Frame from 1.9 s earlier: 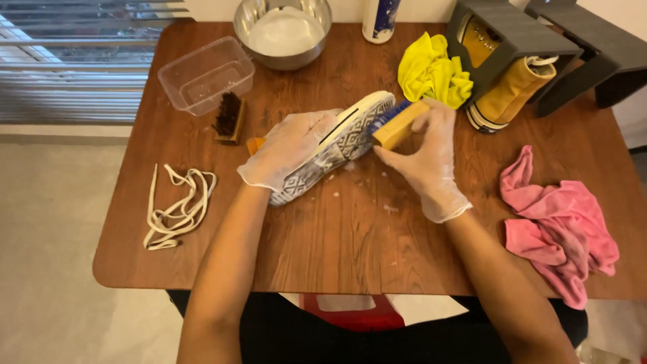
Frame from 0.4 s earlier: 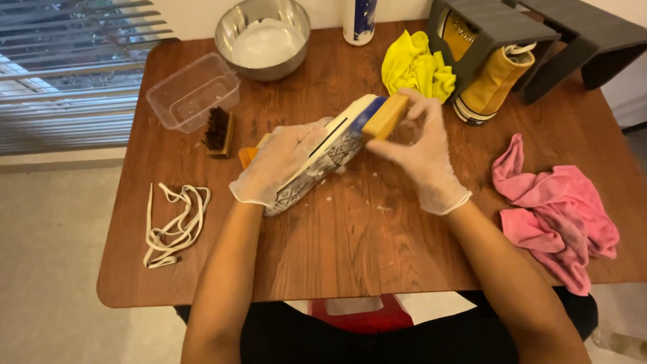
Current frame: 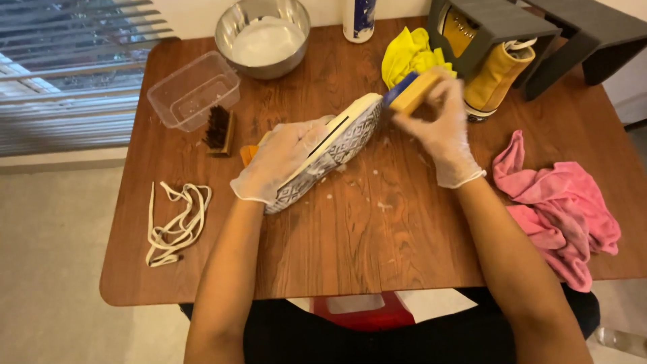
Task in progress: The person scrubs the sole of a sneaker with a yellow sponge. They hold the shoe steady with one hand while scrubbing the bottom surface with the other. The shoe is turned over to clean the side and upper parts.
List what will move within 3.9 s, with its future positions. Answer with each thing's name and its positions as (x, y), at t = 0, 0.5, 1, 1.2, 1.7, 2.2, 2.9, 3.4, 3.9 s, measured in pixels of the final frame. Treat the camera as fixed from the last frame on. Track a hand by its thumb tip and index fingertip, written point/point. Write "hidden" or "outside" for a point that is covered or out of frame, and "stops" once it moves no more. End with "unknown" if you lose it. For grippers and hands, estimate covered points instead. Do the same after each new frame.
yellow high-top sneaker: (325, 149) (322, 151) (320, 151) (321, 151) (320, 150) (315, 150) (316, 151) (310, 155) (317, 149)
yellow wooden brush with blue bristles: (416, 91) (401, 105) (401, 101) (393, 109) (392, 104) (369, 117) (374, 117) (344, 142) (384, 108)
left hand: (326, 121)/(348, 125) (330, 128)/(342, 121) (329, 124)/(339, 120) (327, 126)/(337, 118) (328, 125)/(337, 119) (326, 120)/(335, 118) (322, 123)/(330, 122) (324, 124)/(335, 121) (324, 120)/(331, 130)
right hand: (399, 115)/(431, 98) (385, 132)/(421, 114) (383, 121)/(424, 119) (380, 125)/(420, 124) (375, 130)/(414, 127) (348, 147)/(391, 144) (352, 141)/(394, 143) (328, 180)/(370, 169) (364, 130)/(405, 130)

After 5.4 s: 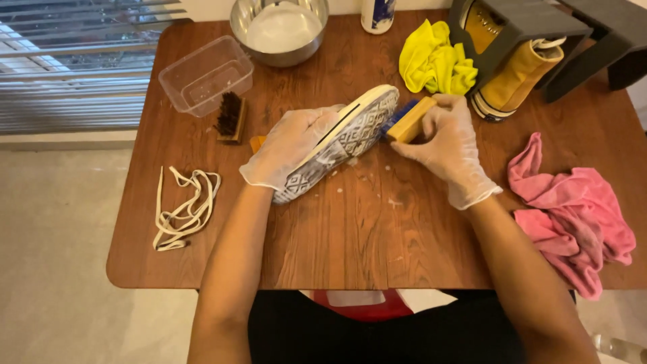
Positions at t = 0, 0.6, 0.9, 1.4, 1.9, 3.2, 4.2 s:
yellow wooden brush with blue bristles: (408, 119) (384, 136) (374, 144) (383, 136) (393, 116) (381, 130) (357, 152)
right hand: (394, 147)/(433, 138) (369, 166)/(409, 150) (364, 174)/(396, 153) (364, 162)/(404, 152) (376, 146)/(410, 141) (385, 166)/(392, 132) (352, 185)/(381, 181)

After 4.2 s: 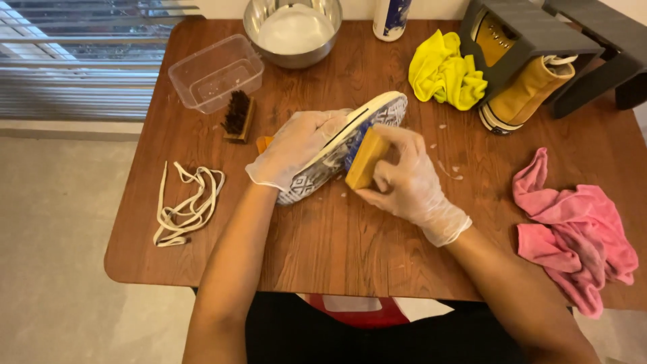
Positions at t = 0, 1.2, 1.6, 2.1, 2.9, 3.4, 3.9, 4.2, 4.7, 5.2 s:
yellow wooden brush with blue bristles: (365, 156) (385, 148) (409, 122) (398, 137) (381, 154) (373, 155) (429, 106) (423, 109) (404, 123) (411, 111)
right hand: (358, 189)/(388, 186) (380, 183)/(409, 175) (393, 158)/(430, 150) (390, 173)/(419, 160) (383, 183)/(403, 174) (373, 187)/(393, 176) (414, 138)/(446, 121) (418, 110)/(433, 95) (382, 149)/(426, 96) (384, 132)/(426, 110)

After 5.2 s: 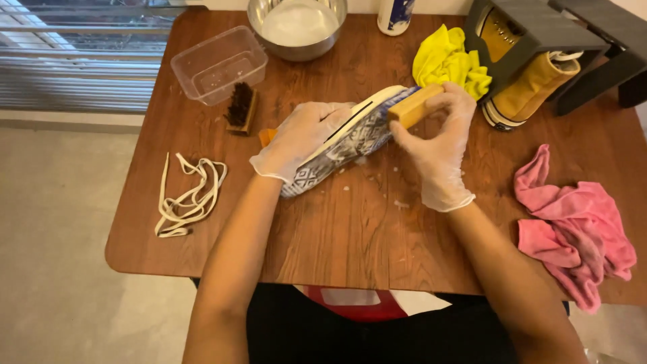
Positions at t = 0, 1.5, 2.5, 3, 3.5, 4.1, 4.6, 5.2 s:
yellow high-top sneaker: (345, 139) (327, 142) (336, 140) (341, 138) stops
yellow wooden brush with blue bristles: (414, 106) (350, 155) (411, 103) (427, 103) (412, 128) (404, 133) (391, 145) (393, 144)
left hand: (355, 111)/(362, 107) (332, 132)/(345, 108) (339, 133)/(354, 107) (340, 133)/(355, 106) (337, 133)/(352, 105) stops
right hand: (388, 126)/(430, 105) (331, 191)/(373, 156) (392, 120)/(420, 110) (406, 127)/(438, 115) (401, 160)/(429, 142) (391, 165)/(426, 146) (380, 181)/(413, 156) (385, 179)/(414, 156)

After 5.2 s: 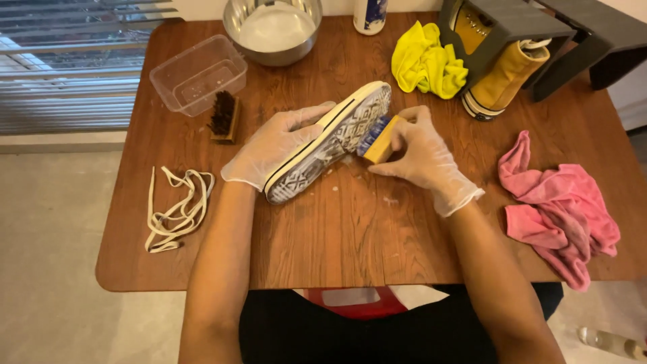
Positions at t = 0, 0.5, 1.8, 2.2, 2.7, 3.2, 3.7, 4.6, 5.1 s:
yellow wooden brush with blue bristles: (379, 139) (402, 115) (384, 107) (394, 100) (406, 100) (387, 121) (398, 106) (415, 92) (389, 99)
left hand: (321, 134)/(332, 106) (321, 134)/(334, 105) (330, 135)/(342, 108) (327, 132)/(339, 108) (324, 130)/(336, 103) (323, 131)/(335, 104) (331, 138)/(343, 112) (329, 137)/(342, 107) (335, 140)/(341, 107)
right hand: (373, 175)/(400, 149) (385, 145)/(419, 133) (356, 137)/(392, 127) (369, 123)/(402, 117) (381, 122)/(417, 112) (371, 155)/(409, 133) (373, 136)/(406, 124) (405, 100)/(430, 95) (371, 120)/(398, 106)

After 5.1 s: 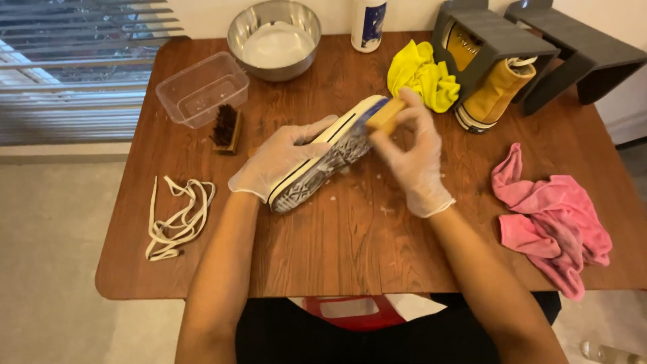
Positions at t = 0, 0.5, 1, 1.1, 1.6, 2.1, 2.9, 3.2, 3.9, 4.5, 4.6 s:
yellow high-top sneaker: (326, 152) (322, 153) (326, 150) (328, 152) (329, 150) (321, 150) (323, 153) (323, 152) (316, 167) stops
yellow wooden brush with blue bristles: (384, 114) (367, 120) (404, 104) (425, 96) (404, 101) (364, 126) (366, 123) (373, 112) (333, 149) (331, 151) (337, 145)
left hand: (332, 152)/(338, 121) (327, 137)/(335, 117) (329, 137)/(337, 118) (332, 141)/(340, 122) (330, 142)/(341, 121) (331, 141)/(339, 120) (320, 127)/(331, 123) (315, 134)/(299, 127) (304, 140)/(294, 154) (300, 125)/(288, 130) (306, 130)/(288, 139)
right hand: (367, 134)/(393, 121) (350, 140)/(374, 127) (402, 98)/(421, 97) (440, 86)/(449, 92) (411, 92)/(420, 89) (348, 140)/(377, 111) (346, 155)/(379, 125) (354, 142)/(386, 99) (329, 184)/(324, 140) (321, 185)/(317, 140) (326, 175)/(325, 133)

